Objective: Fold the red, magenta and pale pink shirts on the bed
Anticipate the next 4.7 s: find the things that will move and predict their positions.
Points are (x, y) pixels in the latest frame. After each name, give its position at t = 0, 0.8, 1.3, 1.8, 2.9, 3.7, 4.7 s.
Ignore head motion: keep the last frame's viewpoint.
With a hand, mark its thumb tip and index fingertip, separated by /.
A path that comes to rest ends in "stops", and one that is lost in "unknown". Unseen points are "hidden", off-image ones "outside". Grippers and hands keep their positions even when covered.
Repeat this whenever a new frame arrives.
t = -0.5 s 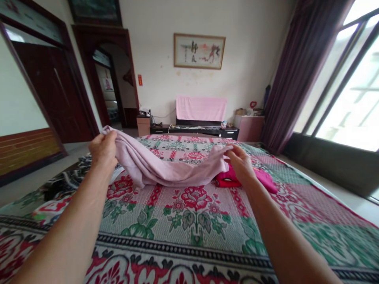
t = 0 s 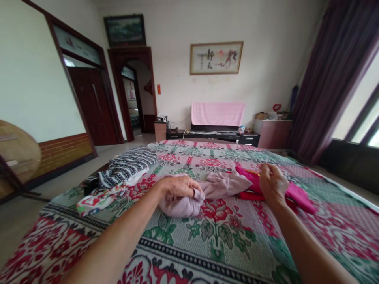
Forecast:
pale pink shirt: (200, 193) (159, 159) (200, 187) (130, 154) (128, 159) stops
magenta shirt: (256, 181) (256, 181) (256, 181) (256, 181) (286, 188) (217, 198) (221, 188)
left hand: (196, 192)/(201, 191) (145, 160)/(147, 156) (172, 155)/(174, 152) (106, 154)/(103, 147) (184, 184)/(187, 184) (186, 179)/(186, 183) (186, 174)/(186, 175)
right hand: (263, 166)/(258, 166) (236, 176)/(232, 176) (247, 176)/(242, 175) (243, 176)/(239, 176) (246, 182)/(246, 183) (198, 187)/(196, 190) (230, 171)/(227, 171)

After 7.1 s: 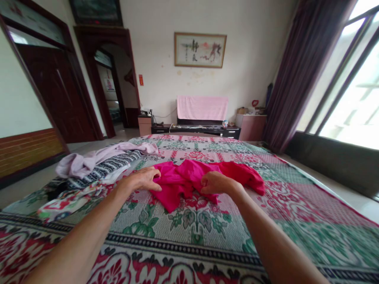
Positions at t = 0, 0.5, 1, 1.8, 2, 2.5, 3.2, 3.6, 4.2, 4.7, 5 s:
magenta shirt: (181, 180) (183, 172) (177, 173) (188, 175) (188, 176) (171, 141) (106, 154) (97, 158) (100, 156) (95, 158) (93, 162)
left hand: (158, 188)/(159, 181) (141, 156)/(144, 151) (140, 161)/(143, 158) (137, 160)/(140, 156) (152, 174)/(158, 170) (124, 127)/(134, 124) (105, 162)/(105, 157) (91, 164)/(85, 157) (100, 169)/(102, 164) (91, 167)/(86, 171) (104, 157)/(105, 153)
right hand: (203, 190)/(206, 191) (236, 146)/(238, 149) (221, 158)/(221, 155) (251, 152)/(250, 150) (259, 159)/(258, 156) unknown

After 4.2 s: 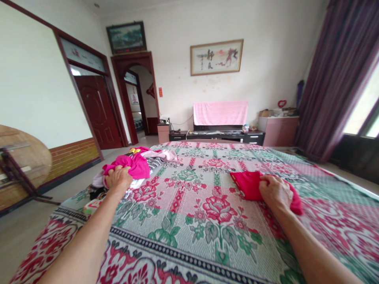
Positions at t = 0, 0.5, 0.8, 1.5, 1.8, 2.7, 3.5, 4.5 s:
red shirt: (255, 185) (255, 185) (255, 185) (244, 181) (218, 182) stops
left hand: (128, 174)/(130, 169) (121, 172)/(117, 175) (132, 164)/(133, 160) (167, 183)/(171, 184) (168, 184)/(171, 184) (198, 178)/(197, 171) (193, 174)/(195, 171) (209, 177)/(208, 160)
right hand: (264, 181)/(260, 178) (265, 181)/(262, 177) (258, 180)/(267, 177) (246, 174)/(244, 175) (234, 169)/(230, 170) (237, 183)/(235, 180) (246, 176)/(242, 176) (232, 164)/(230, 167)

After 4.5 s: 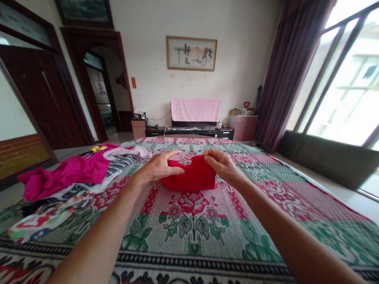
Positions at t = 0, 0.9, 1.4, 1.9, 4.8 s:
red shirt: (191, 176) (187, 191) (187, 160) (187, 169) (103, 153)
left hand: (182, 171)/(182, 154) (174, 181)/(171, 184) (146, 147)/(146, 148) (149, 155)/(150, 158) (69, 164)/(73, 165)
right hand: (204, 157)/(202, 159) (203, 175)/(203, 182) (234, 161)/(231, 167) (233, 166)/(229, 170) (250, 180)/(245, 175)

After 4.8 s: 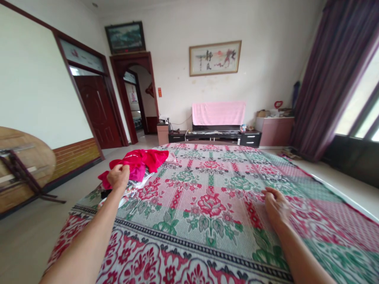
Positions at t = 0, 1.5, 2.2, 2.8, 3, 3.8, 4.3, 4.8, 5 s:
red shirt: (144, 159) (138, 163) (138, 163) (139, 161) (138, 163) (163, 186) (160, 186) (185, 189) (199, 193)
left hand: (125, 167)/(126, 167) (147, 192)/(152, 191) (140, 185)/(145, 180) (138, 181)/(137, 173) (136, 179)/(139, 177) (158, 186)/(161, 184) (155, 192)/(156, 192) (168, 190)/(170, 190) (166, 194)/(168, 194)
right hand: (268, 194)/(264, 188) (223, 198)/(221, 196) (225, 197)/(223, 198) (226, 196)/(223, 197) (226, 196)/(223, 197) (226, 195)/(222, 196) (197, 215)/(189, 210) (237, 189)/(233, 187) (261, 190)/(259, 186)

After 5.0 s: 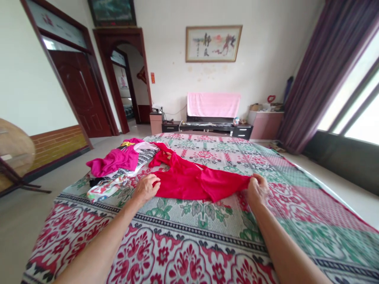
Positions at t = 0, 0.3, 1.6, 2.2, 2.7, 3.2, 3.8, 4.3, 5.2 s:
red shirt: (192, 181) (191, 181) (201, 181) (203, 182) (205, 184) (205, 185) (197, 182) (198, 183) (199, 179)
left hand: (160, 182)/(162, 182) (161, 193)/(162, 183) (141, 173)/(141, 174) (150, 174)/(150, 177) (171, 185)/(172, 189) (163, 178)/(163, 181) (167, 189)/(169, 185) (163, 199)/(162, 200) (166, 183)/(163, 176)
right hand: (252, 178)/(250, 175) (218, 183)/(216, 183) (265, 179)/(269, 175) (195, 199)/(192, 188) (175, 196)/(179, 198) (174, 208)/(176, 210) (193, 199)/(192, 201) (222, 180)/(226, 183) (226, 177)/(223, 175)

